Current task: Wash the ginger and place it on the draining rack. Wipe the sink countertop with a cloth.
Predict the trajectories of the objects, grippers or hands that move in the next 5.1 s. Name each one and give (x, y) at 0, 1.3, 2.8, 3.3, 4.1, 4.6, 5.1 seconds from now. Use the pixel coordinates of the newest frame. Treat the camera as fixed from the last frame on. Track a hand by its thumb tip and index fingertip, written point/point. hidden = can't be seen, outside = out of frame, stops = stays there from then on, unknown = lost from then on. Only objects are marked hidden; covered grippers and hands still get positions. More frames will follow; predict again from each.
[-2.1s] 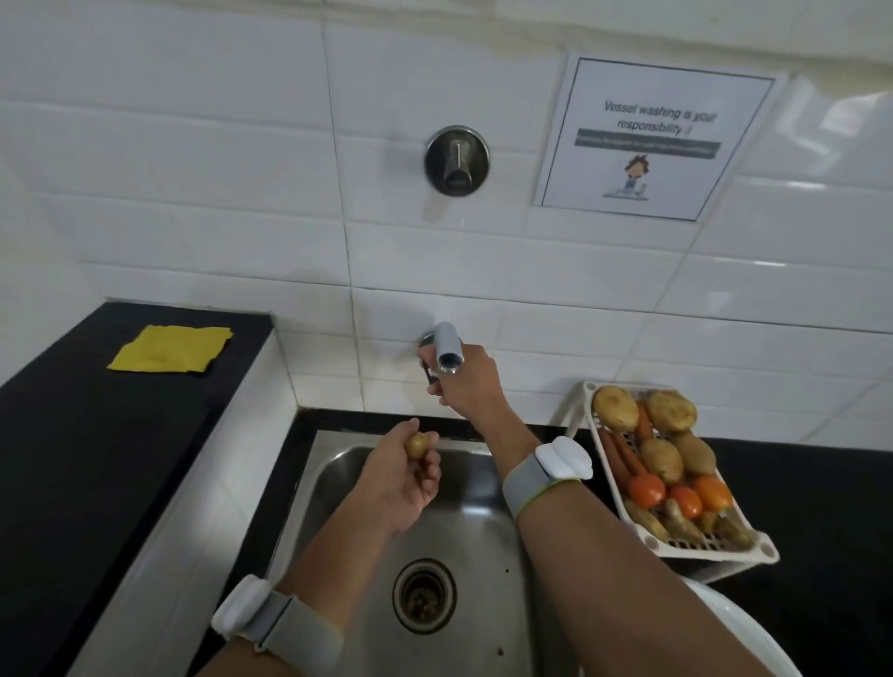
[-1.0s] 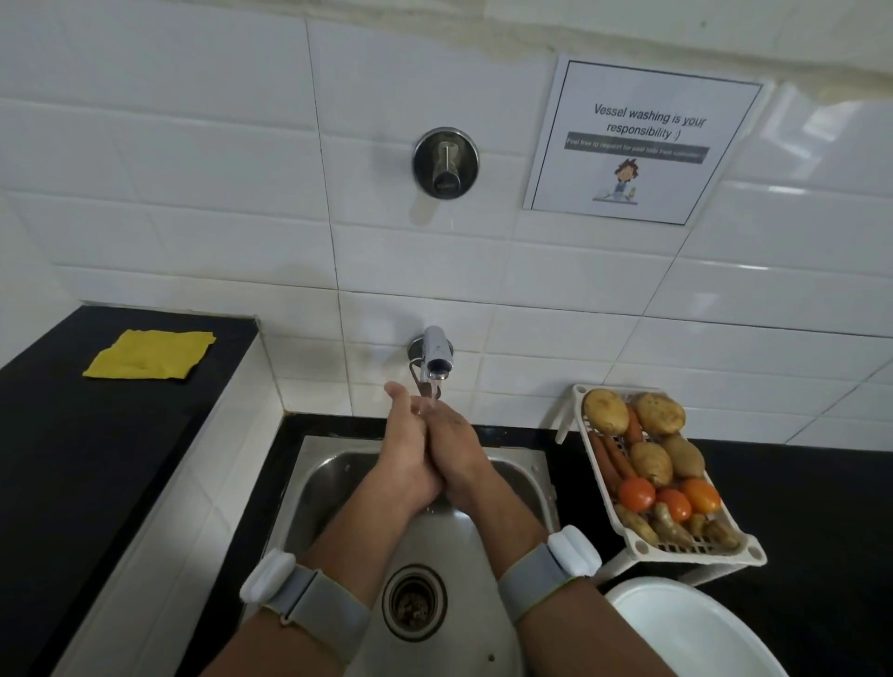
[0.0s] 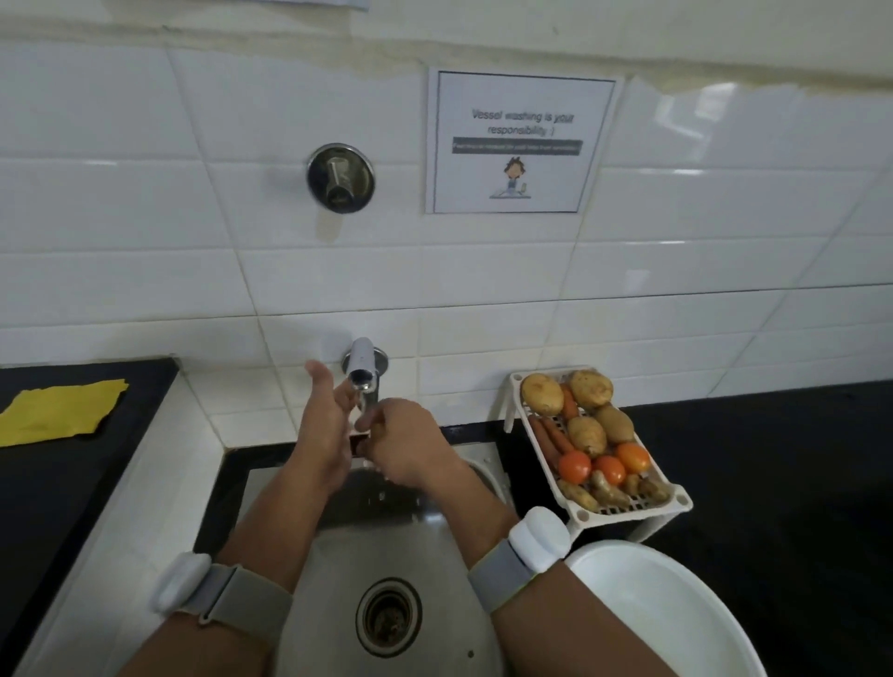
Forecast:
yellow cloth: (59, 410) (59, 410) (111, 430) (346, 502) (490, 455) (448, 462) (312, 466)
left hand: (308, 350)/(366, 366) (536, 386)/(553, 413) (46, 438)/(47, 392) (319, 465)/(336, 447) (358, 490)/(367, 475) (291, 483)/(294, 464) (231, 489)/(218, 477)
right hand: (366, 445)/(366, 429) (591, 416)/(581, 393) (102, 432)/(104, 435) (334, 490)/(328, 485) (464, 464)/(483, 441) (394, 456)/(413, 446) (278, 472)/(297, 452)

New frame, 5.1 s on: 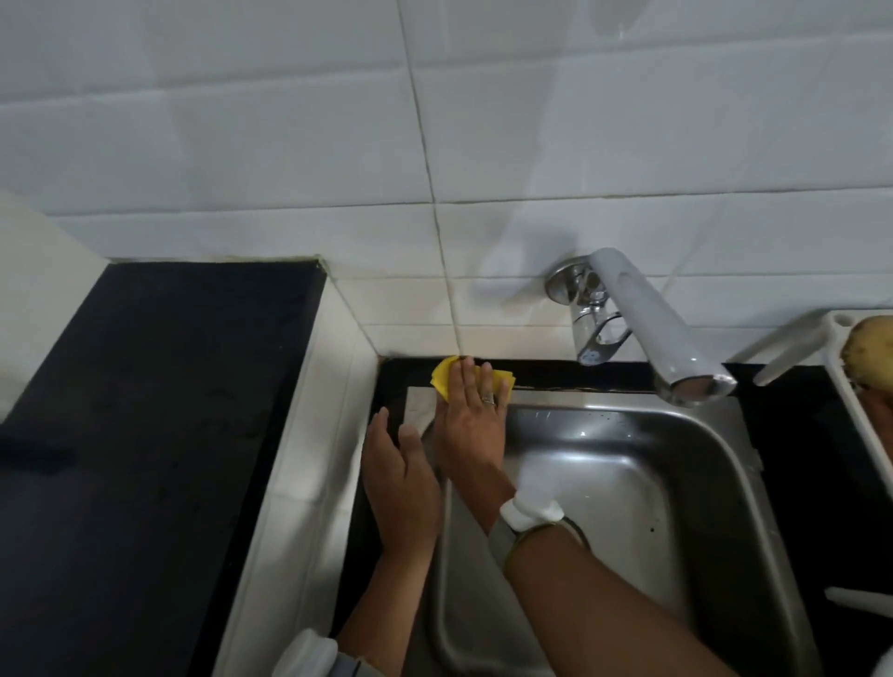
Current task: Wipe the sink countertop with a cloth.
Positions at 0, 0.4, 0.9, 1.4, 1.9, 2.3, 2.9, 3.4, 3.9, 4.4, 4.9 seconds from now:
yellow cloth: (467, 375) (397, 398) (448, 497) (544, 498) (535, 508) (525, 520) (519, 555) (515, 578) (492, 521) (365, 467) (354, 635)
left hand: (399, 428)/(381, 405) (376, 465)/(367, 443) (380, 493)/(377, 466) (438, 493)/(456, 493) (456, 497)/(475, 499) (454, 500)/(476, 506) (465, 510)/(478, 524) (512, 539)/(515, 536) (436, 530)/(432, 503) (370, 622)/(358, 573) outside
right hand: (441, 397)/(458, 368) (388, 408)/(380, 389) (471, 476)/(450, 487) (514, 454)/(515, 454) (523, 432)/(555, 498) (522, 435)/(543, 517) (566, 452)/(574, 527) (516, 521)/(498, 536) (505, 493)/(491, 493) (384, 475)/(387, 426) (338, 631)/(346, 559)

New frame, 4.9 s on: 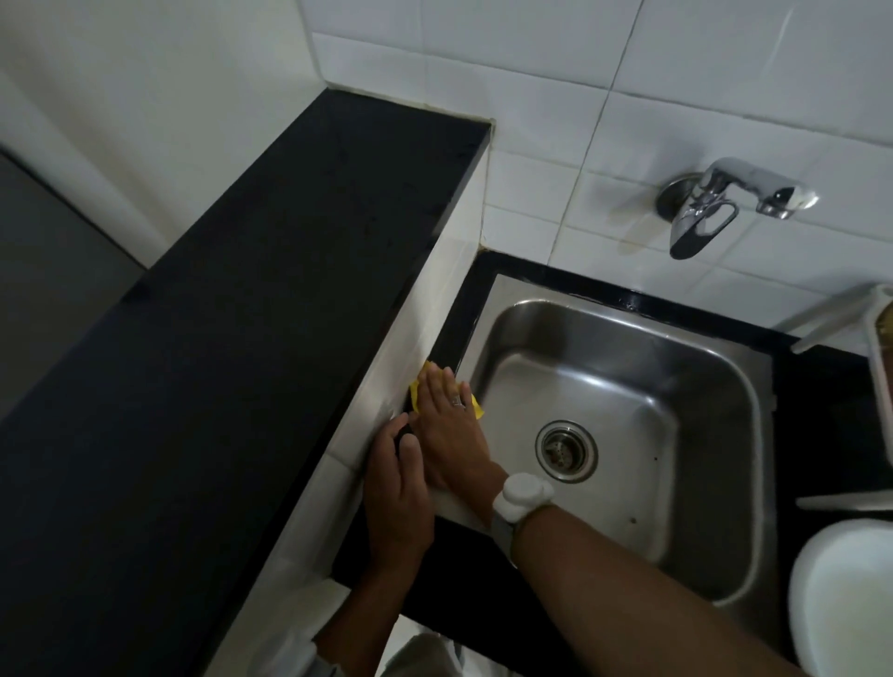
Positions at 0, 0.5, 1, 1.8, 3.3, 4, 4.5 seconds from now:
yellow cloth: (441, 396) (422, 477) (486, 543) (732, 597) (767, 399) (608, 330) (640, 373)
left hand: (407, 437)/(410, 411) (379, 506)/(384, 468) (445, 514)/(438, 477) (699, 533)/(676, 497) (670, 395)/(663, 385) (628, 368)/(628, 361) (604, 373)/(620, 366)
right hand: (409, 416)/(424, 373) (393, 509)/(398, 457) (462, 588)/(461, 524) (699, 589)/(729, 563) (752, 377)/(772, 384) (618, 338)/(613, 325) (634, 341)/(631, 352)

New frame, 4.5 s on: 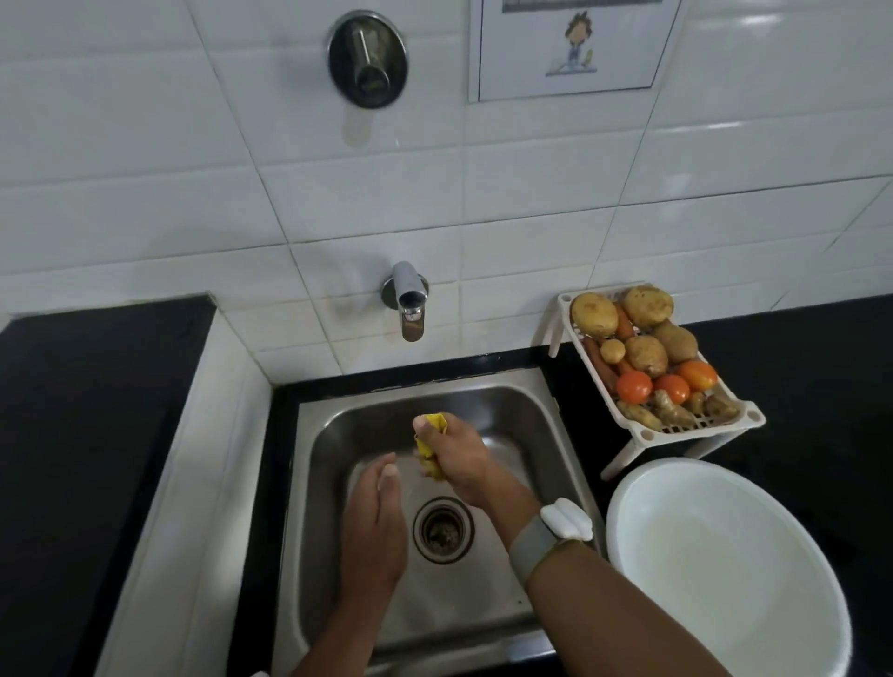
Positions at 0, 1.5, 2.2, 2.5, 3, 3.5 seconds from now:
yellow cloth: (431, 444) (420, 462) (401, 433) (340, 388) (122, 325) (123, 331)
left hand: (387, 469)/(402, 454) (387, 465)/(384, 448) (367, 422)/(373, 420) (308, 375)/(291, 366) (87, 336)/(75, 311) (86, 341)/(95, 321)
right hand: (413, 420)/(417, 430) (403, 467)/(409, 438) (416, 415)/(411, 422) (365, 378)/(362, 382) (156, 321)/(158, 311) (136, 334)/(155, 306)

